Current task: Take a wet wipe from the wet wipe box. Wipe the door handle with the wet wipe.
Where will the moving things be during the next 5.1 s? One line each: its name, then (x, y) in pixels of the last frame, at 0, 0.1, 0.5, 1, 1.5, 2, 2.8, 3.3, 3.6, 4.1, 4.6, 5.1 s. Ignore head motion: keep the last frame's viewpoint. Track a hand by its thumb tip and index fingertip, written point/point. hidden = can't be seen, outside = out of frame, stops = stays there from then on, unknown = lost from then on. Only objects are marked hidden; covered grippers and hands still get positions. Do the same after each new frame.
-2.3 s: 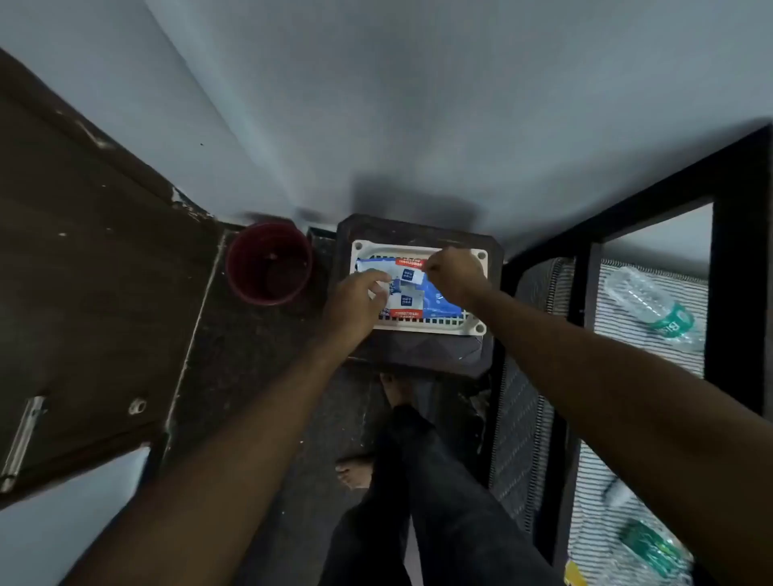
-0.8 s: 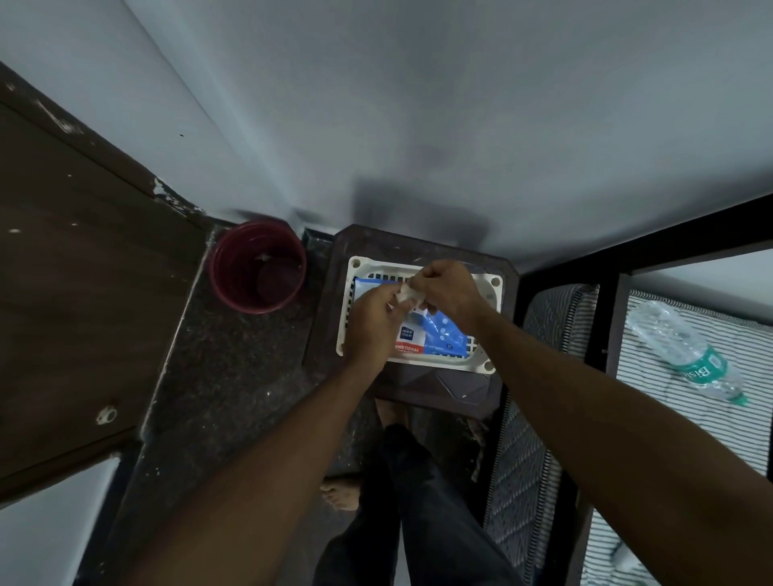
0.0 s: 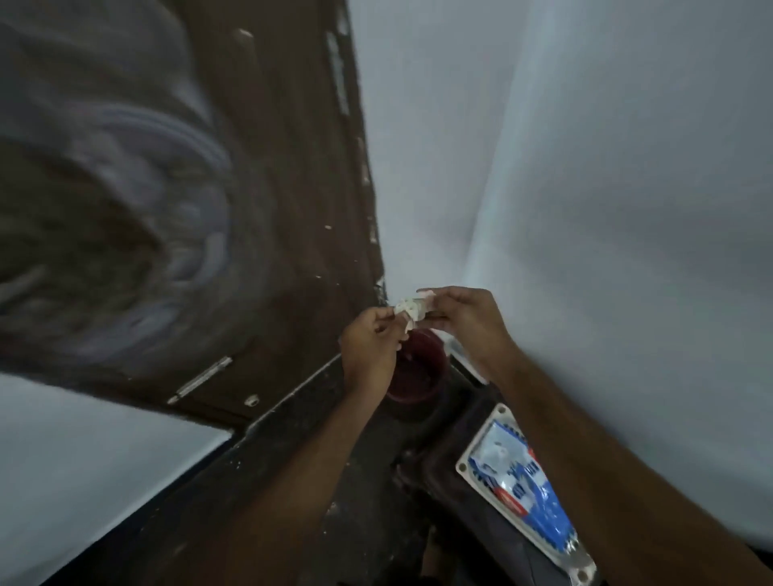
white wet wipe: (413, 309) (361, 285) (137, 277) outside outside outside outside outside outside outside (26, 258) (59, 269)
left hand: (401, 314)/(399, 315) (348, 287)/(352, 288) (131, 287)/(153, 307) outside outside outside outside outside outside outside outside outside
right hand: (425, 304)/(418, 301) (377, 288)/(362, 279) (142, 282)/(142, 266) outside outside outside outside outside (7, 275)/(13, 267) outside (36, 263)/(37, 251) (62, 265)/(66, 260)

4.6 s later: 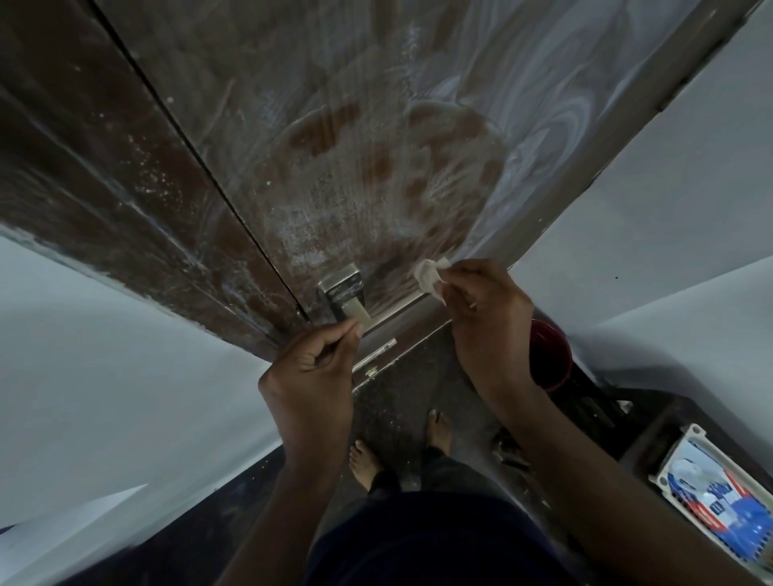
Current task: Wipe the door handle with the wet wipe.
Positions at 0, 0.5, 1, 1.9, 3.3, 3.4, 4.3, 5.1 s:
white wet wipe: (430, 275) (437, 285) (438, 286) (398, 321) (357, 346) (358, 349) (358, 313) (374, 308)
left hand: (358, 332)/(350, 317) (352, 323)/(344, 308) (358, 320)/(348, 306) (359, 321)/(349, 304) (355, 324)/(347, 309) (354, 327)/(346, 310) (345, 322)/(340, 310) (349, 321)/(343, 314)
right hand: (447, 285)/(445, 270) (449, 283)/(442, 275) (445, 294)/(433, 288) (401, 329)/(396, 320) (357, 335)/(339, 336) (360, 337)/(347, 338) (378, 313)/(362, 306) (393, 320)/(375, 306)

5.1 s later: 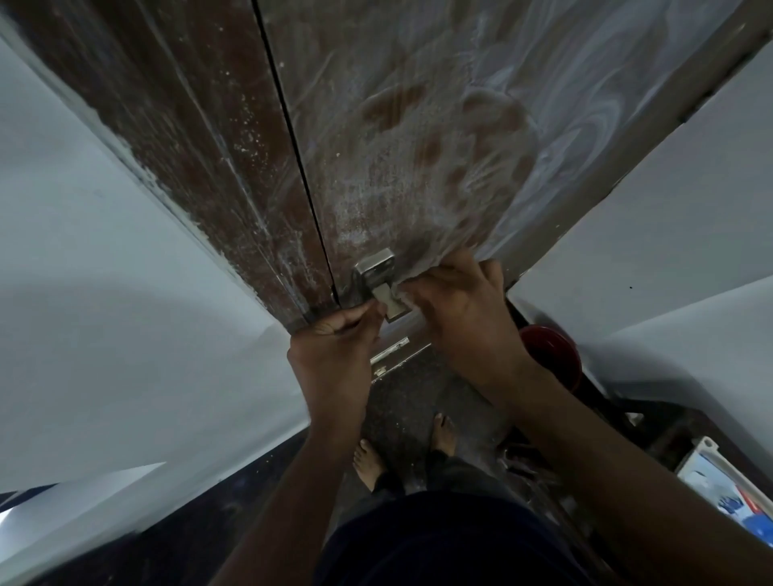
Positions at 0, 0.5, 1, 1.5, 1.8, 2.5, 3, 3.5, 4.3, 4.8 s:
white wet wipe: (403, 295) (456, 264) (406, 300) (389, 302) (388, 326) (399, 327) (420, 314) (455, 295) (458, 269) (415, 291)
right hand: (422, 307)/(405, 292) (473, 262)/(460, 253) (412, 318)/(399, 313) (390, 321)/(382, 317) (389, 321)/(377, 314) (400, 330)/(386, 322) (417, 315)/(422, 313) (459, 297)/(461, 292) (471, 279)/(461, 269) (417, 304)/(405, 292)

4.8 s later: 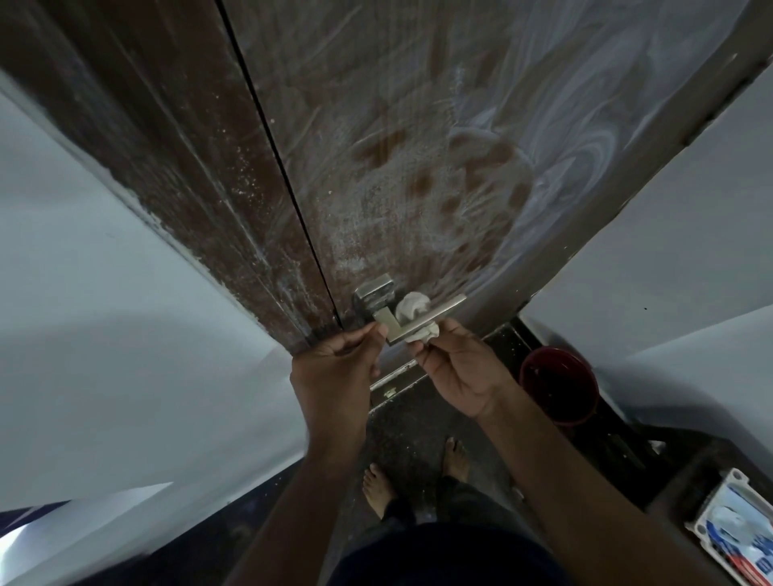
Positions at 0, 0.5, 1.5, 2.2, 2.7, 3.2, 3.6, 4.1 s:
white wet wipe: (415, 314) (425, 330) (382, 306) (369, 289) (355, 301) (389, 300) (388, 305) (351, 301)
left hand: (381, 328)/(377, 319) (380, 329)/(376, 320) (372, 339)/(368, 327) (362, 332)/(362, 317) (357, 331)/(352, 317) (359, 331)/(349, 319) (366, 334)/(357, 320) (359, 334)/(349, 317)
right hand: (418, 327)/(406, 315) (431, 337)/(419, 333) (395, 295)/(399, 295) (378, 292)/(380, 292) (371, 297)/(368, 286) (404, 285)/(400, 270) (396, 288)/(387, 279) (370, 308)/(369, 299)

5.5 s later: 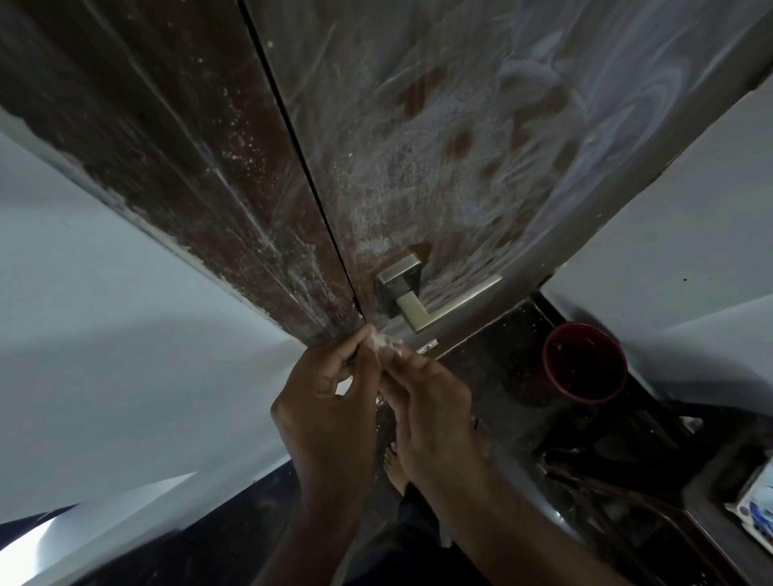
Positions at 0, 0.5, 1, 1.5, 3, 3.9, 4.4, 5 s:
white wet wipe: (383, 342) (373, 321) (391, 321) (395, 318) (428, 343) (419, 295) (449, 297) (418, 297)
left hand: (370, 342)/(366, 318) (383, 354)/(376, 327) (390, 353)/(385, 325) (403, 356)/(398, 328) (408, 344)/(403, 320) (409, 337)/(406, 313) (410, 335)/(402, 311) (412, 335)/(410, 309)
right hand: (380, 358)/(378, 350) (388, 322)/(378, 314) (409, 321)/(408, 316) (426, 310)/(412, 300) (443, 339)/(440, 326) (430, 270)/(425, 268) (465, 298)/(457, 286) (426, 330)/(421, 308)

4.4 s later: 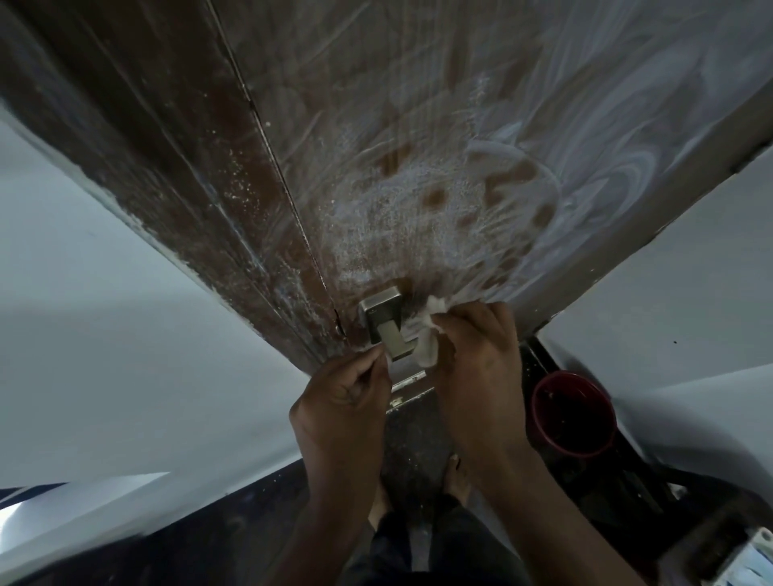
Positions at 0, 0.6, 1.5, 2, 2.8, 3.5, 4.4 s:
white wet wipe: (425, 331) (397, 328) (344, 317) (374, 310) (507, 321) (414, 322) (419, 324)
left hand: (383, 362)/(379, 338) (386, 362)/(386, 338) (365, 371)/(377, 360) (365, 364)/(367, 347) (377, 363)/(374, 341) (385, 349)/(385, 347) (374, 339)/(376, 342)
right hand: (439, 334)/(434, 322) (400, 359)/(399, 338) (358, 314)/(354, 304) (403, 289)/(396, 282) (522, 317)/(523, 312) (414, 320)/(414, 315) (413, 325)/(416, 324)

